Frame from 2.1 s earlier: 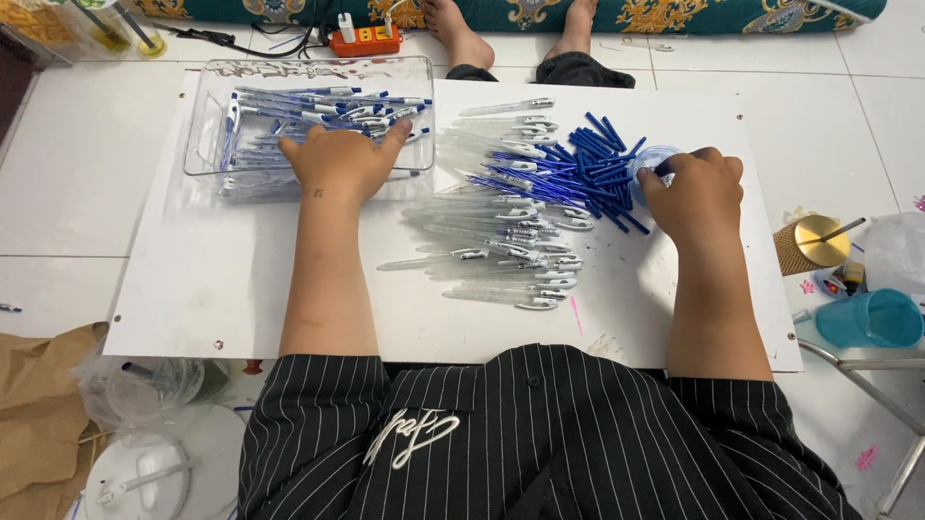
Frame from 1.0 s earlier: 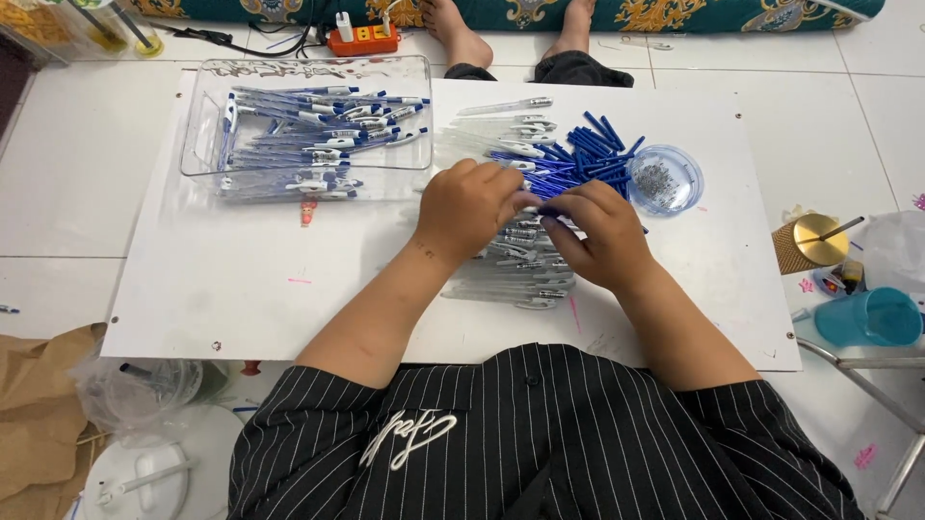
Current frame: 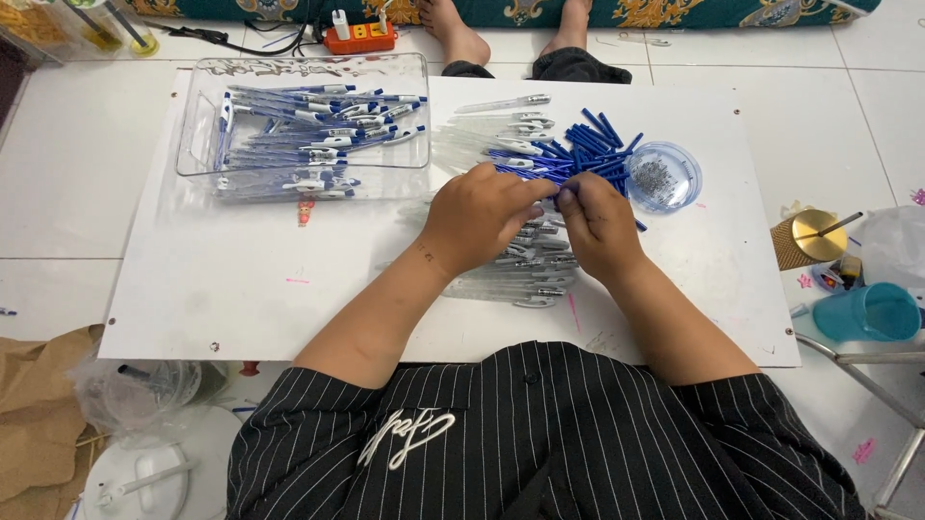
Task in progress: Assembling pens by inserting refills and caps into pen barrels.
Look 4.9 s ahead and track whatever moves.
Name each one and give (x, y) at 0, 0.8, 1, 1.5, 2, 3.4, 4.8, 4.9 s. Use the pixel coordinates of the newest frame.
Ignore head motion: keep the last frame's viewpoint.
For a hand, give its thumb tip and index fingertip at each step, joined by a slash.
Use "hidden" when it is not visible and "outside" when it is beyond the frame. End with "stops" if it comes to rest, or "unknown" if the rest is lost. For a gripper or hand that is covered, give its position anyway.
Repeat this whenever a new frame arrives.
short blue pen tube: hidden hidden (610, 131) (620, 123) (618, 103) stops
clear pen with white clip: (538, 195) (511, 167) hidden hidden hidden hidden hidden hidden
left hand: (536, 205)/(555, 181) (504, 176)/(522, 160) (507, 181)/(526, 168) (517, 193)/(531, 196) (508, 189)/(528, 193) (523, 186)/(547, 189) (521, 206)/(531, 192) (522, 206)/(528, 191)
right hand: (565, 189)/(559, 201) (614, 175)/(625, 167) (602, 185)/(617, 162) (543, 214)/(542, 199) (558, 202)/(552, 193) (552, 198)/(552, 189) (679, 184)/(677, 171) (675, 186)/(676, 175)

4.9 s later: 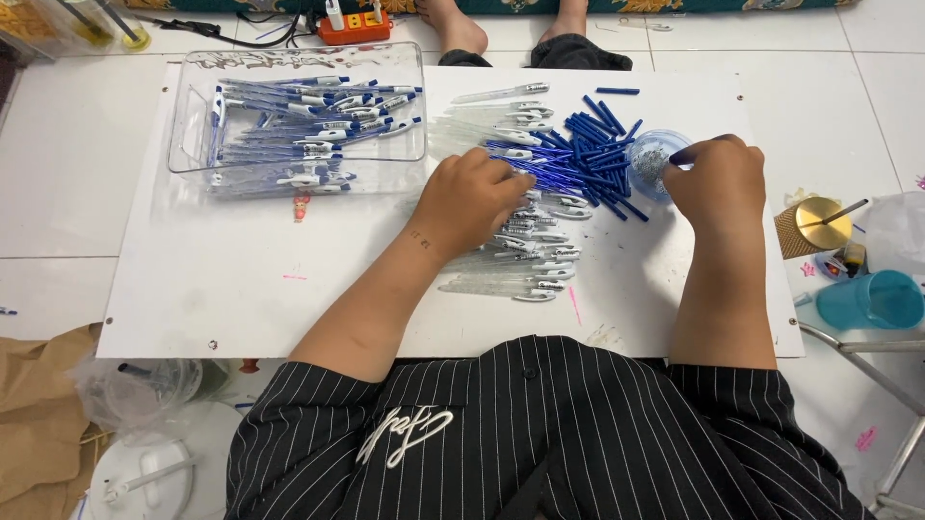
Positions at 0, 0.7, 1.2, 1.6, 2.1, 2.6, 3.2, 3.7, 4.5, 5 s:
clear pen with white clip: hidden hidden hidden (427, 154) (527, 207) (549, 196) (505, 151) hidden hidden hidden
blue pen refill: hidden hidden hidden hidden hidden hidden hidden hidden (549, 175) (590, 146)
left hand: (520, 198)/(526, 182) (371, 103)/(341, 144) (363, 95)/(342, 154) (463, 152)/(420, 147) (551, 234)/(564, 147) (534, 195)/(569, 175) (487, 163)/(529, 144) (487, 164)/(519, 149) (509, 172)/(531, 173) (476, 155)/(510, 144)
right hand: (675, 175)/(677, 163) (654, 156)/(671, 153) (644, 155)/(665, 153) (606, 147)/(624, 107) (542, 210)/(538, 196) (562, 188)/(562, 196) (651, 125)/(631, 139) (619, 162)/(630, 156) (553, 183)/(546, 180) (634, 146)/(615, 150)

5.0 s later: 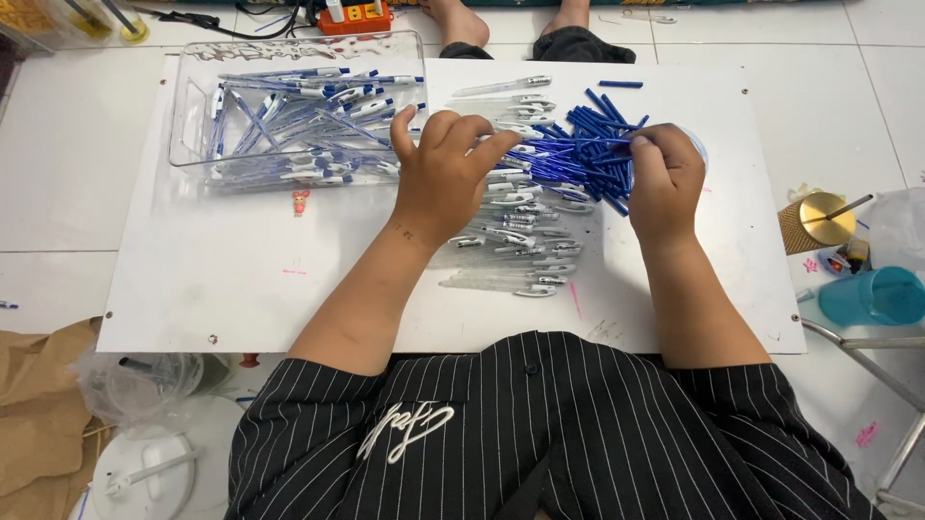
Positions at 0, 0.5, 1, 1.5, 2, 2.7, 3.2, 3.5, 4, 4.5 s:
left hand: (480, 149)/(514, 138) (503, 159)/(531, 155) (522, 175)/(540, 175) (521, 178)/(533, 178) (505, 190)/(520, 184) (383, 99)/(354, 144) (374, 95)/(346, 155) (371, 94)/(349, 155) (378, 93)/(355, 160) (373, 73)/(348, 124)
right hand: (640, 141)/(621, 145) (564, 170)/(572, 141) (539, 188)/(539, 177) (541, 185)/(541, 179) (670, 156)/(678, 154) (650, 148)/(671, 159) (647, 149)/(668, 160) (645, 149)/(666, 158) (644, 150)/(663, 162) (648, 139)/(660, 141)

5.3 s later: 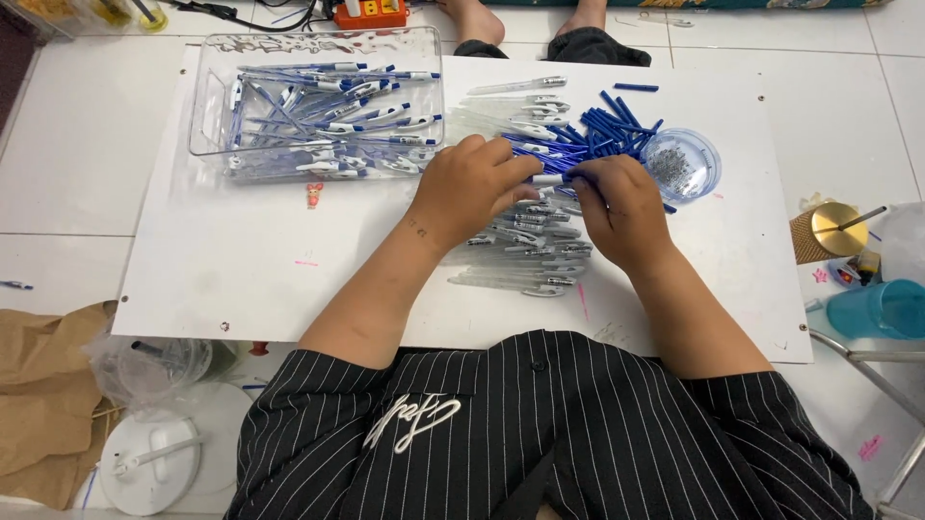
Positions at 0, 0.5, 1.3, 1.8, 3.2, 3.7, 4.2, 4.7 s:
blue pen refill: hidden hidden hidden hidden hidden hidden (571, 167) (607, 139)
left hand: (536, 192)/(533, 166) (544, 188)/(570, 169) (523, 170)/(558, 151) (527, 167)/(548, 137) (518, 169)/(547, 178) (532, 168)/(561, 170) (524, 160)/(554, 165) (467, 125)/(512, 121)
right hand: (583, 176)/(571, 171) (582, 178)/(574, 182) (661, 136)/(642, 143) (655, 171)/(660, 153) (565, 189)/(560, 180) (565, 184)/(569, 184) (579, 172)/(581, 173) (656, 153)/(639, 149)

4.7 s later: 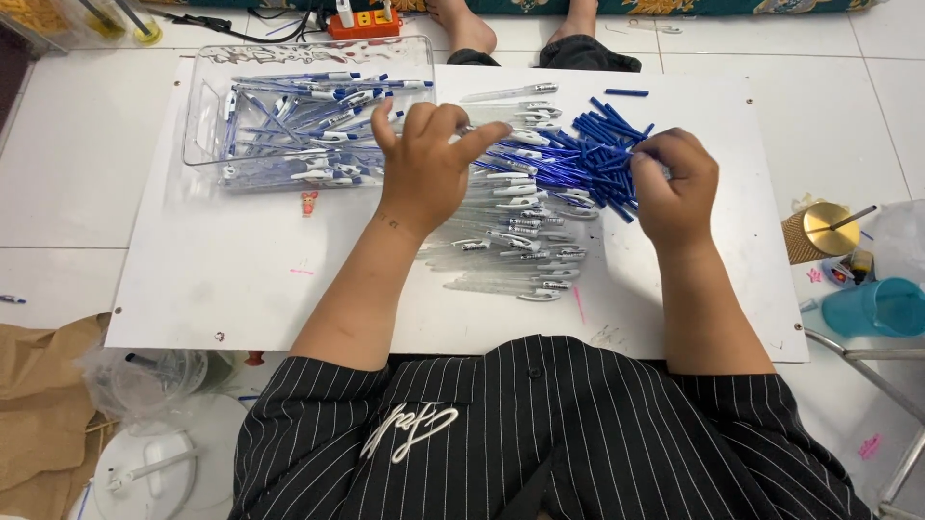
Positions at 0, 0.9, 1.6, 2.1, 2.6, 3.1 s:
left hand: (459, 135)/(502, 131) (519, 173)/(536, 179) (518, 172)/(534, 176) (512, 197)/(536, 193) (431, 106)/(411, 83) (401, 109)/(372, 146)
right hand: (643, 161)/(627, 157) (550, 193)/(546, 178) (555, 186)/(555, 182) (668, 178)/(678, 167) (663, 166)/(679, 172) (663, 162)/(680, 165)

